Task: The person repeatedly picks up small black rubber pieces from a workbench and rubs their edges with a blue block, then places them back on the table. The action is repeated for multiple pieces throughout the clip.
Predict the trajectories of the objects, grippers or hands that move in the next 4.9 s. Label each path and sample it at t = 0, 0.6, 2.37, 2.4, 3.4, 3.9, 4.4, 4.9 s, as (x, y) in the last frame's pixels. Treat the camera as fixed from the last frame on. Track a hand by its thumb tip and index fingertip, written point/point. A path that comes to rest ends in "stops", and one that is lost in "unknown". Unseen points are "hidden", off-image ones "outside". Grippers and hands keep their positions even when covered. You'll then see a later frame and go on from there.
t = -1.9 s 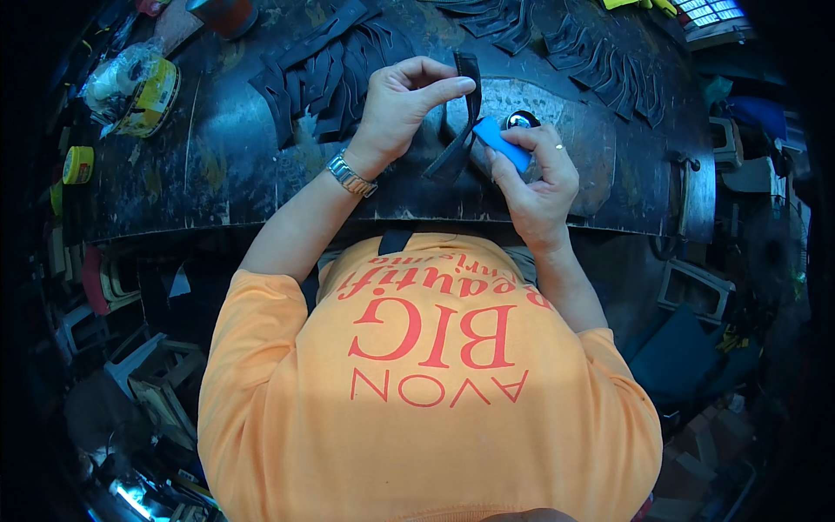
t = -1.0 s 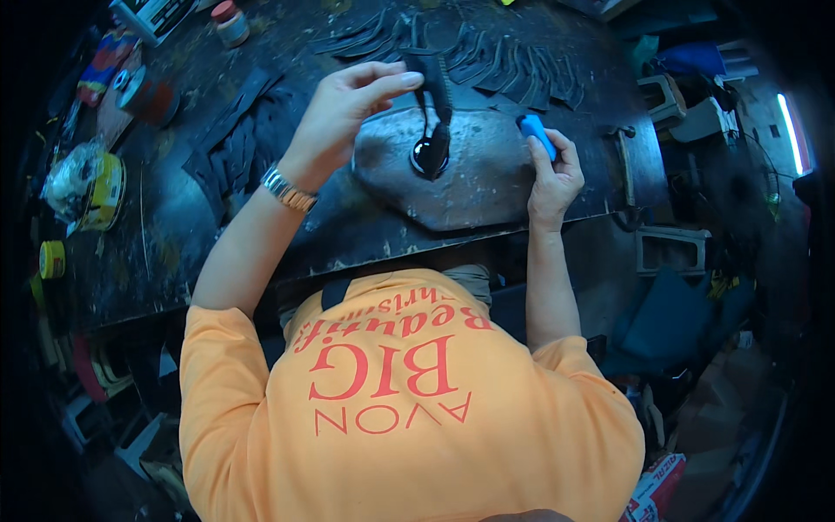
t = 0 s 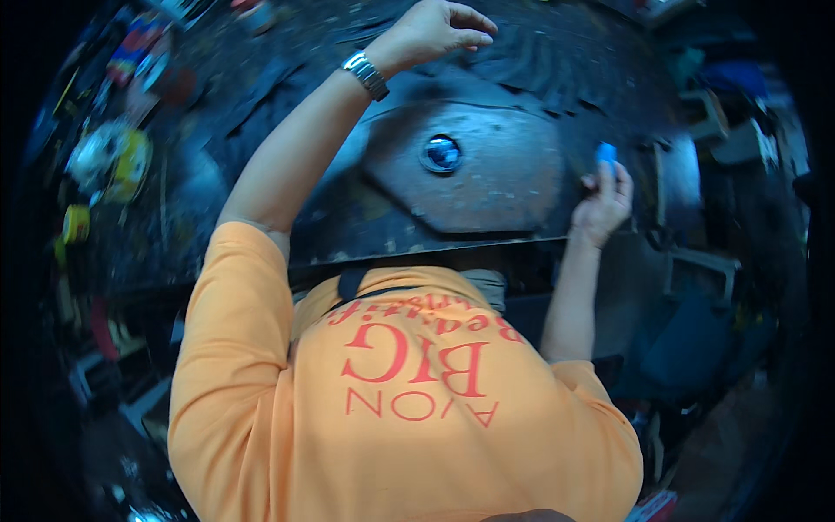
blue sponge block: (607, 159) (422, 146) (394, 184) (392, 185) (402, 181) (390, 169) (390, 184) (395, 200)
black rubber piece: hidden hidden (322, 174) (319, 175) (332, 172) (347, 179) (346, 179) (339, 173)
left hand: (485, 40)/(489, 33) (340, 128)/(328, 120) (286, 148)/(310, 139) (280, 151)/(309, 136) (300, 147)/(294, 136) (326, 155)/(317, 145) (321, 150)/(315, 140) (311, 148)/(306, 138)
right hand: (607, 164)/(614, 161) (423, 164)/(431, 138) (409, 195)/(404, 175) (409, 194)/(402, 176) (408, 195)/(409, 172) (393, 183)/(396, 164) (393, 195)/(392, 176) (401, 210)/(398, 194)

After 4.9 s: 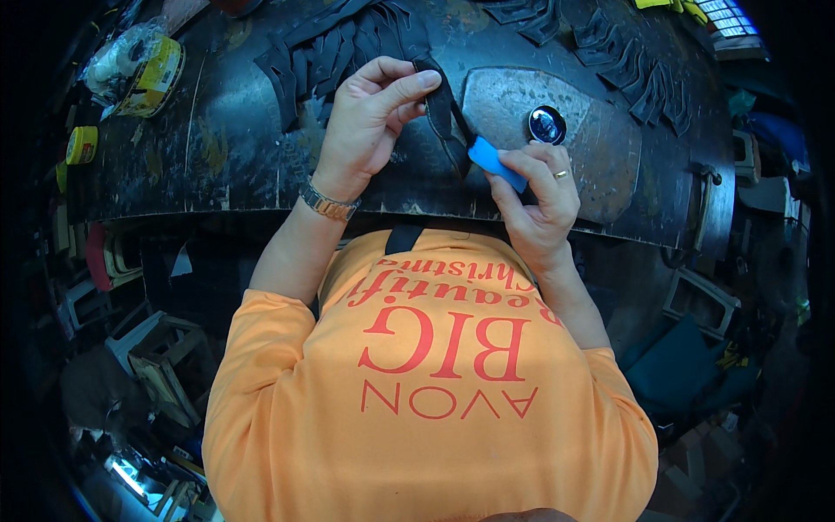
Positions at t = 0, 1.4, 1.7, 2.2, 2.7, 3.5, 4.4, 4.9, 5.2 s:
blue sponge block: (496, 163) (516, 108) (512, 108) (587, 109) (556, 133) (533, 111) (523, 130) (514, 137) (501, 144)
black rubber piece: (445, 117) (442, 175) (445, 185) (431, 140) (477, 112) (476, 118) (482, 112) (478, 112) (473, 109)
left hand: (419, 81)/(414, 69) (477, 129)/(479, 138) (481, 141)/(490, 145) (464, 94)/(471, 91) (483, 60)/(490, 53) (487, 73)/(492, 68) (486, 71)/(492, 59) stops
right hand: (497, 174)/(505, 158) (529, 123)/(527, 96) (526, 126)/(521, 97) (588, 122)/(593, 102) (559, 144)/(564, 128) (531, 128)/(541, 107) (520, 143)/(527, 127) (511, 151)/(520, 134) (497, 157)/(504, 138)

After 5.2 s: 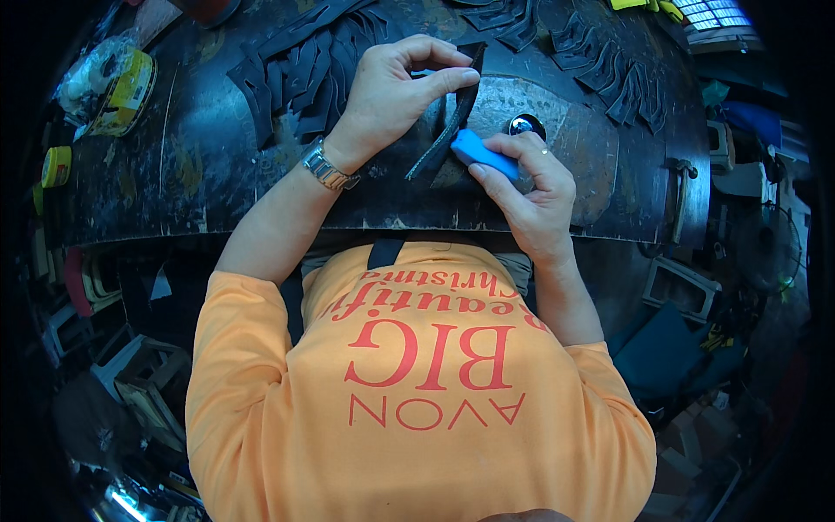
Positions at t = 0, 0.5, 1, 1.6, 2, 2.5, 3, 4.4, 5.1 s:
blue sponge block: (484, 155) (591, 122) (627, 148) (625, 146) (601, 126) (479, 150) (480, 148) (479, 187) (488, 190)
black rubber piece: (454, 120) (450, 87) (601, 74) hidden hidden hidden hidden hidden hidden
black rubber piece: hidden hidden hidden hidden hidden hidden (313, 24) (430, 117) (429, 123)
left hand: (469, 80)/(468, 66) (462, 38)/(467, 30) (621, 53)/(611, 48) (557, 16)/(557, 9) (355, 68)/(355, 54) (415, 58)/(376, 41) (303, 28)/(298, 18) (407, 89)/(426, 72) (404, 84)/(426, 68)
right hand: (480, 168)/(487, 149) (586, 131)/(597, 118) (626, 158)/(630, 150) (624, 158)/(630, 150) (597, 141)/(606, 128) (478, 164)/(482, 139) (482, 162)/(482, 138) (490, 199)/(485, 176) (504, 199)/(493, 178)

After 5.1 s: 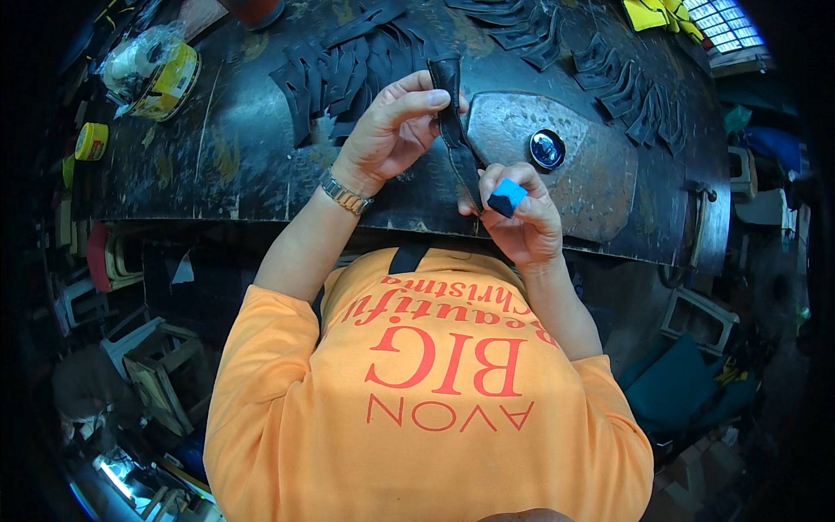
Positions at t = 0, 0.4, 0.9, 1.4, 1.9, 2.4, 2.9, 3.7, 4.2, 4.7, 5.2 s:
blue sponge block: (506, 197) (528, 151) (515, 146) (508, 167) (504, 172) (536, 149) (533, 134) (525, 155) (508, 164) (502, 174) (499, 183)
black rubber piece: (454, 132) (465, 134) (472, 139) (463, 132) (456, 131) (448, 133) (459, 188) (446, 161) (449, 162) (459, 156) (462, 160)
left hand: (432, 94)/(452, 81) (451, 107)/(449, 94) (462, 119)/(456, 107) (445, 109)/(442, 95) (436, 109)/(434, 99) (412, 113)/(408, 99) (446, 131)/(458, 124) (476, 116)/(485, 110) (479, 117)/(485, 113) (485, 120)/(489, 110) (492, 123)/(492, 112)
right hand: (520, 206)/(511, 186) (532, 170)/(541, 149) (510, 156)/(523, 142) (505, 176)/(515, 165) (503, 177)/(510, 167) (550, 159)/(544, 144) (549, 149)/(544, 124) (521, 171)/(533, 151) (503, 176)/(512, 160) (502, 187)/(505, 171) (494, 193)/(501, 180)

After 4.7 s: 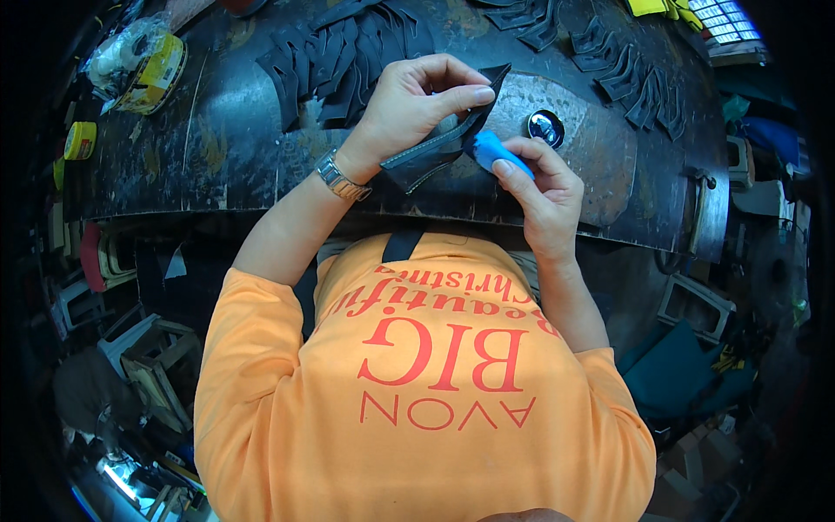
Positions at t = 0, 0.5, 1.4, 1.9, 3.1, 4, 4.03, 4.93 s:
blue sponge block: (500, 155) (496, 164) (602, 138) (586, 144) (551, 149) (514, 158) (513, 160) (511, 176)
black rubber piece: (454, 137) (458, 141) (531, 9) (539, 22) hidden hidden hidden hidden
black rubber piece: (350, 9) (350, 9) (350, 9) (350, 9) (356, 10) (485, 98) (488, 99) (453, 124)
left hand: (481, 99)/(485, 89) (488, 102)/(488, 91) outside outside (343, 9)/outside (463, 87)/(473, 81) (459, 84)/(469, 81) (422, 86)/(454, 82)
right hand: (500, 169)/(502, 152) (491, 175)/(498, 162) (603, 148)/(608, 138) (583, 153)/(590, 142) (551, 163)/(559, 146) (516, 171)/(521, 148) (512, 173)/(517, 151) (528, 182)/(513, 163)

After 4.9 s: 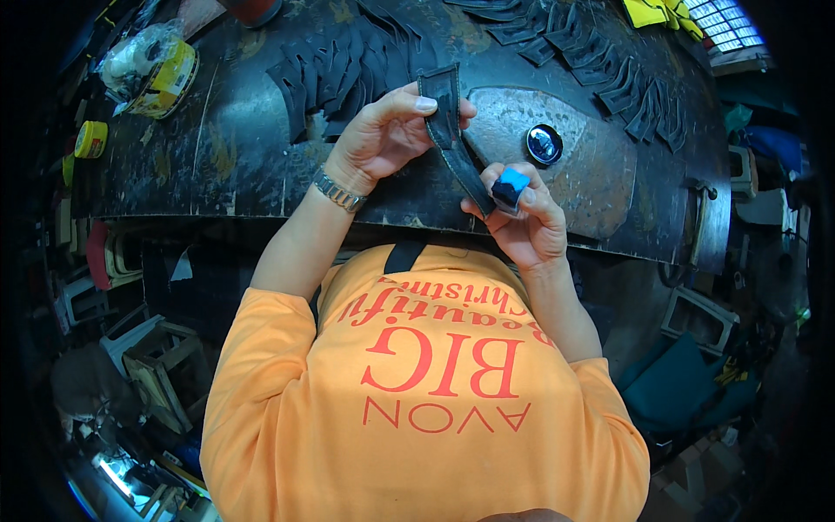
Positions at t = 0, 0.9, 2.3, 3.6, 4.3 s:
blue sponge block: (509, 189) (555, 150) (518, 168) (563, 132) (570, 127)
black rubber piece: (451, 138) (472, 149) (474, 140) (477, 173) (477, 181)
left hand: (423, 101)/(454, 98) (462, 120)/(466, 93) (458, 118)/(464, 99) (447, 126)/(457, 114) (500, 146)/(502, 143)
right hand: (525, 194)/(511, 176) (559, 159)/(564, 145) (518, 179)/(526, 165) (574, 147)/(573, 123) (573, 150)/(580, 126)

